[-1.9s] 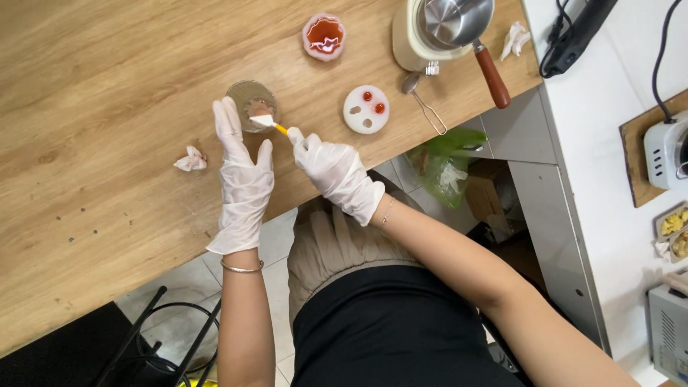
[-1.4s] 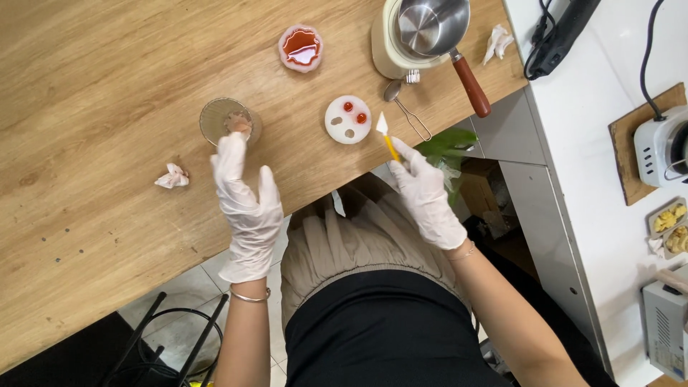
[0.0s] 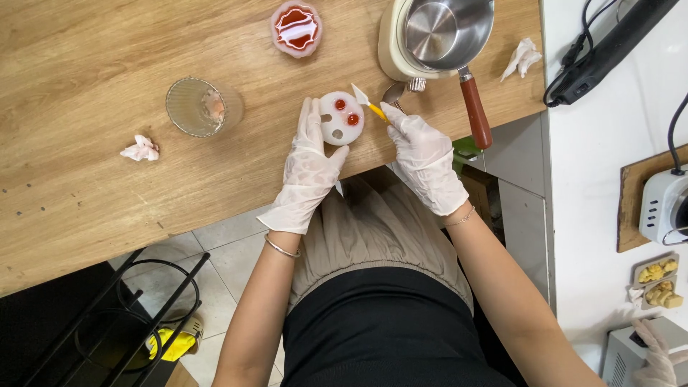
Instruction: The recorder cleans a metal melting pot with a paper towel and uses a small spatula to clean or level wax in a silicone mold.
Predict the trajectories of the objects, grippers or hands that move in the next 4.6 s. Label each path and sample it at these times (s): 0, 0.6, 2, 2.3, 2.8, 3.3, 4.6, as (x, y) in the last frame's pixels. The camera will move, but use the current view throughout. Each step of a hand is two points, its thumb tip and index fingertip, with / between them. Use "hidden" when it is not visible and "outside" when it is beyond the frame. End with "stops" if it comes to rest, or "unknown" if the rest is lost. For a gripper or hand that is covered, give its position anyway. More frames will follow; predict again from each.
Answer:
yellow-handled spatula: (376, 110) (372, 112) (371, 116) (353, 120) (236, 120) (255, 112) (421, 150)
left hand: (346, 150)/(311, 99) (344, 149)/(311, 99) (341, 120)/(301, 85) (326, 123)/(290, 89) (230, 137)/(168, 106) (228, 124)/(166, 93) (325, 172)/(302, 134)
right hand: (388, 131)/(384, 105) (385, 134)/(380, 110) (382, 136)/(380, 111) (367, 141)/(363, 114) (268, 130)/(241, 104) (294, 131)/(262, 105) (427, 167)/(430, 149)

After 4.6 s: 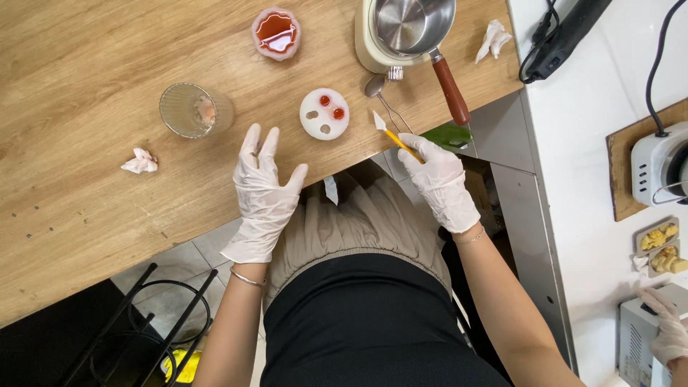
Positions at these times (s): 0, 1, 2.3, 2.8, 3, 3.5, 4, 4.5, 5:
yellow-handled spatula: (393, 138) (361, 144) (339, 138) (342, 134) (349, 138) (367, 134) (370, 133) (367, 141) (370, 127)
white round four-cavity silicone mold: (325, 114) (316, 114) (313, 115) (312, 116) (312, 116) (314, 115) (315, 118) (314, 119) (307, 123)
left hand: (302, 169)/(275, 132) (330, 144)/(286, 86) (332, 137)/(286, 88) (331, 136)/(284, 88) (329, 139)/(284, 89) (332, 147)/(280, 90) (340, 138)/(283, 84) (336, 142)/(284, 82) (324, 148)/(281, 83)
right hand: (400, 153)/(403, 136) (360, 161)/(358, 157) (339, 153)/(341, 154) (348, 151)/(344, 151) (354, 153)/(353, 152) (373, 148)/(372, 138) (373, 145)/(374, 135) (372, 154)/(374, 140) (379, 140)/(378, 124)

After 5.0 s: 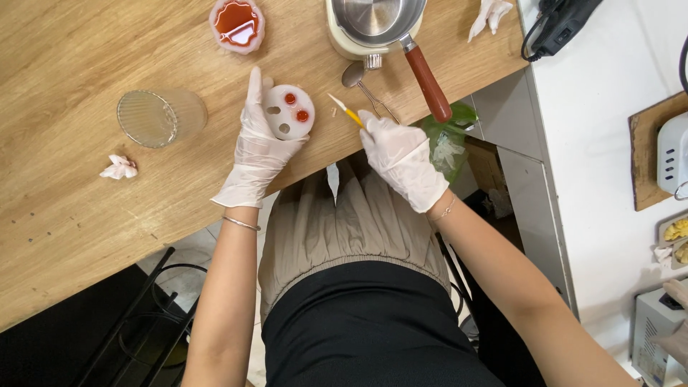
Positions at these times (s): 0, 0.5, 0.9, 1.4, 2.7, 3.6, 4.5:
yellow-handled spatula: (353, 116) (343, 109) (318, 93) (311, 93) (317, 108) (304, 86) (331, 83)
left hand: (308, 140)/(251, 71) (304, 143)/(252, 73) (305, 142)/(251, 70) (303, 140)/(250, 74) (300, 140)/(246, 75) (297, 144)/(250, 76) (293, 143)/(252, 73)
right hand: (363, 131)/(362, 113) (361, 117)/(353, 106) (334, 98)/(329, 91) (332, 109)/(328, 91) (339, 134)/(332, 105) (323, 89)/(311, 78) (349, 94)/(346, 79)

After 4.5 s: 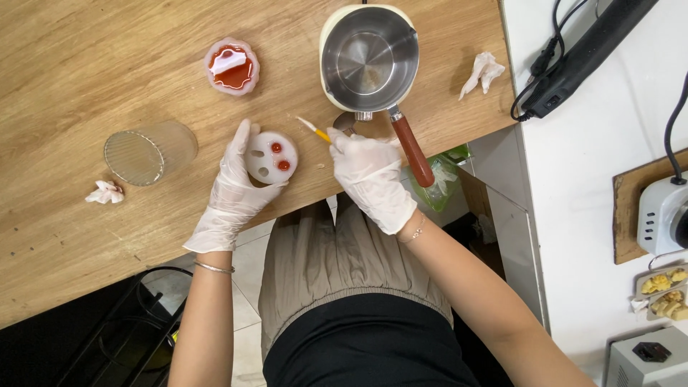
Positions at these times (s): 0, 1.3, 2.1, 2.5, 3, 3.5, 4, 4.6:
yellow-handled spatula: (321, 134) (340, 174) (337, 183) (320, 193) (164, 169) (190, 182) (430, 210) (441, 153)
metal spoon with wire handle: (347, 125) (347, 125) (347, 125) (347, 125) (347, 125) (347, 125) (347, 125) (377, 141)
left hand: (283, 185)/(243, 121) (277, 227)/(214, 192) (345, 224)/(307, 167) (327, 238)/(286, 176) (192, 216)/(109, 175) (196, 217)/(119, 177) (374, 206)/(379, 169) (379, 172)/(364, 161)
right hand: (338, 146)/(337, 130) (363, 175)/(348, 164) (348, 196)/(346, 181) (330, 212)/(329, 192) (197, 180)/(176, 160) (237, 199)/(205, 175) (430, 231)/(438, 214) (455, 169)/(455, 165)

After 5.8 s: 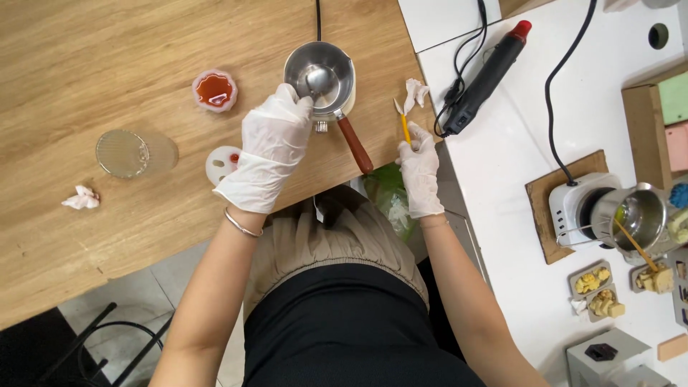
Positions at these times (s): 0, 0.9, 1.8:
yellow-handled spatula: (405, 128) (370, 106) (380, 101)
metal spoon with wire handle: (305, 91) (164, 139) (164, 139)
cream electric heater with steel melting pot: (320, 84) (329, 83) (311, 56)
left hand: (305, 107)/(302, 106) (204, 234)/(194, 210) (214, 247)/(211, 229)
right hand: (402, 146)/(409, 129) (309, 131)/(337, 82) (356, 113)/(367, 99)

